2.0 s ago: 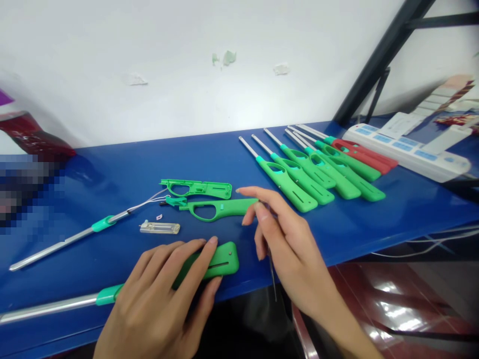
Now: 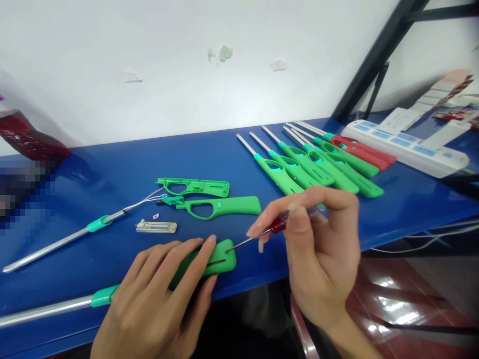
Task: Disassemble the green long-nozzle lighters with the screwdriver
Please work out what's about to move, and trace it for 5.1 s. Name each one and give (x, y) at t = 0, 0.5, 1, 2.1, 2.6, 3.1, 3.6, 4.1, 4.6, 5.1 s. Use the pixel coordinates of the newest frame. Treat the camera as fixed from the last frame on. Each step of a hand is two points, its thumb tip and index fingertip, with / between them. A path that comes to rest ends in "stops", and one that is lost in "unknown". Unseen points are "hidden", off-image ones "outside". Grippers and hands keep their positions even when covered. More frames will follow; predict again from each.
right hand: (292, 209)/(299, 207) (294, 209)/(296, 209) (296, 213)/(305, 211) (289, 210)/(293, 209) (291, 208)/(295, 207) (289, 205)/(291, 206) (285, 205)/(284, 204) stops

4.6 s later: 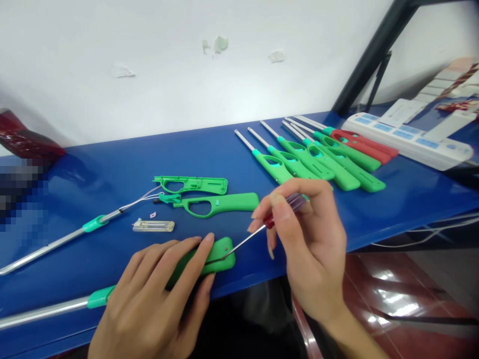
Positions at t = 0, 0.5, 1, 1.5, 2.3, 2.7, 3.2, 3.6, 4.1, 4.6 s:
small screwdriver with red-purple handle: (269, 221) (269, 221) (275, 218) (256, 221) (197, 195) (218, 188) (211, 192) (210, 195) (208, 194) (201, 198)
green long-nozzle lighter: (105, 296) (105, 297) (104, 297) (97, 295) stops
left hand: (201, 270)/(215, 239) (201, 270)/(214, 240) (188, 273)/(222, 246) (174, 275)/(224, 246) (175, 271)/(222, 240) (176, 272)/(223, 241) (179, 270)/(219, 239) (181, 270)/(220, 240) stops
right hand: (277, 202)/(276, 200) (279, 201)/(278, 202) (290, 200)/(284, 198) (258, 206)/(255, 195) (157, 200)/(167, 204) (174, 196)/(198, 199) (169, 209)/(182, 214) (177, 209)/(181, 218) (177, 207)/(178, 217) (156, 211)/(152, 210)

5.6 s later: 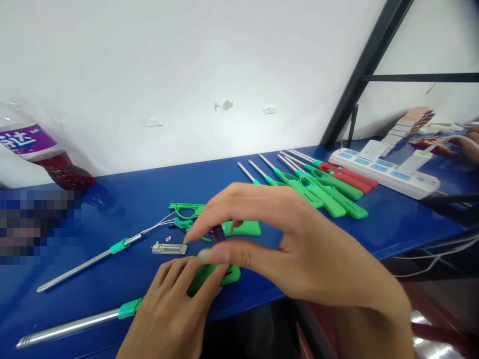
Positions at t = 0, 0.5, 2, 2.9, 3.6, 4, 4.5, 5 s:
small screwdriver with red-purple handle: (218, 235) (220, 236) (214, 234) (215, 249) (213, 251) (213, 251) (213, 251) (206, 250)
left hand: (197, 288)/(228, 262) (197, 288)/(227, 263) (196, 289)/(227, 265) (206, 286)/(228, 256) (210, 287)/(223, 256) stops
right hand: (205, 252)/(186, 249) (203, 259)/(192, 251) (204, 249)/(178, 248) (213, 249)/(213, 252) (239, 253)/(236, 265) (239, 251)/(234, 264) (227, 240)/(232, 247) (210, 246)/(212, 250)

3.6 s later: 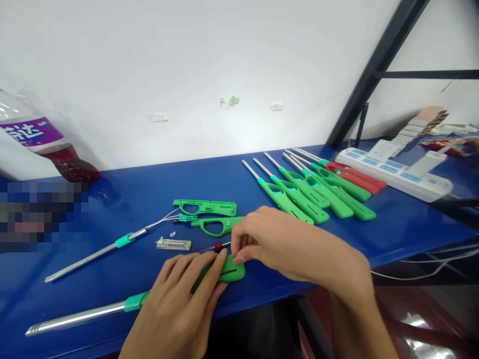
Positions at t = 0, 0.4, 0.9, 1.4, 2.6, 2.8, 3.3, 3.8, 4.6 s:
small screwdriver with red-purple handle: (218, 247) (218, 247) (218, 247) (210, 247) (222, 230) (226, 222) (227, 220) (233, 219) (234, 211)
right hand: (244, 251)/(241, 263) (244, 249)/(239, 261) (233, 237)/(238, 245) (214, 243)/(217, 247) (215, 231)/(203, 212) (225, 224)/(204, 193) (227, 222)/(207, 197) (233, 221)/(215, 196) (237, 208)/(217, 185)

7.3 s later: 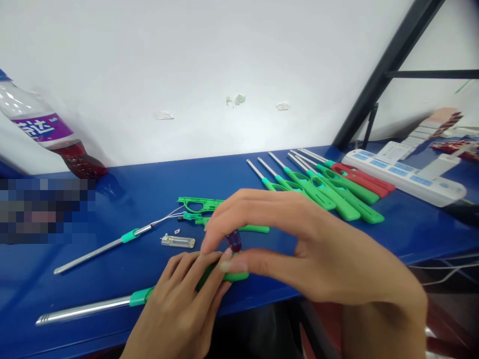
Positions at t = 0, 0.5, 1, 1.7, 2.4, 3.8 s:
small screwdriver with red-purple handle: (235, 242) (229, 230) (258, 227) (250, 241) (246, 239) (215, 216)
right hand: (227, 262)/(202, 262) (247, 236)/(179, 220) (234, 244)/(239, 243) (243, 252)/(248, 252) (243, 246)/(245, 253) (204, 217)/(214, 227)

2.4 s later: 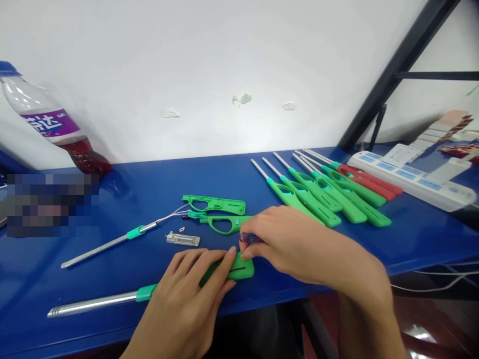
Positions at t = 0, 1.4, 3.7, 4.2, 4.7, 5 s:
small screwdriver with red-purple handle: (251, 238) (221, 215) hidden hidden hidden hidden
green long-nozzle lighter: (150, 292) (148, 292) (175, 279) (169, 275) (172, 276) (168, 277)
left hand: (222, 279)/(240, 250) (221, 278)/(238, 252) (168, 281)/(190, 263) (165, 276)/(182, 268) (170, 276)/(183, 274) (173, 276)/(182, 275)
right hand: (248, 246)/(251, 252) (210, 215)/(220, 226) unknown

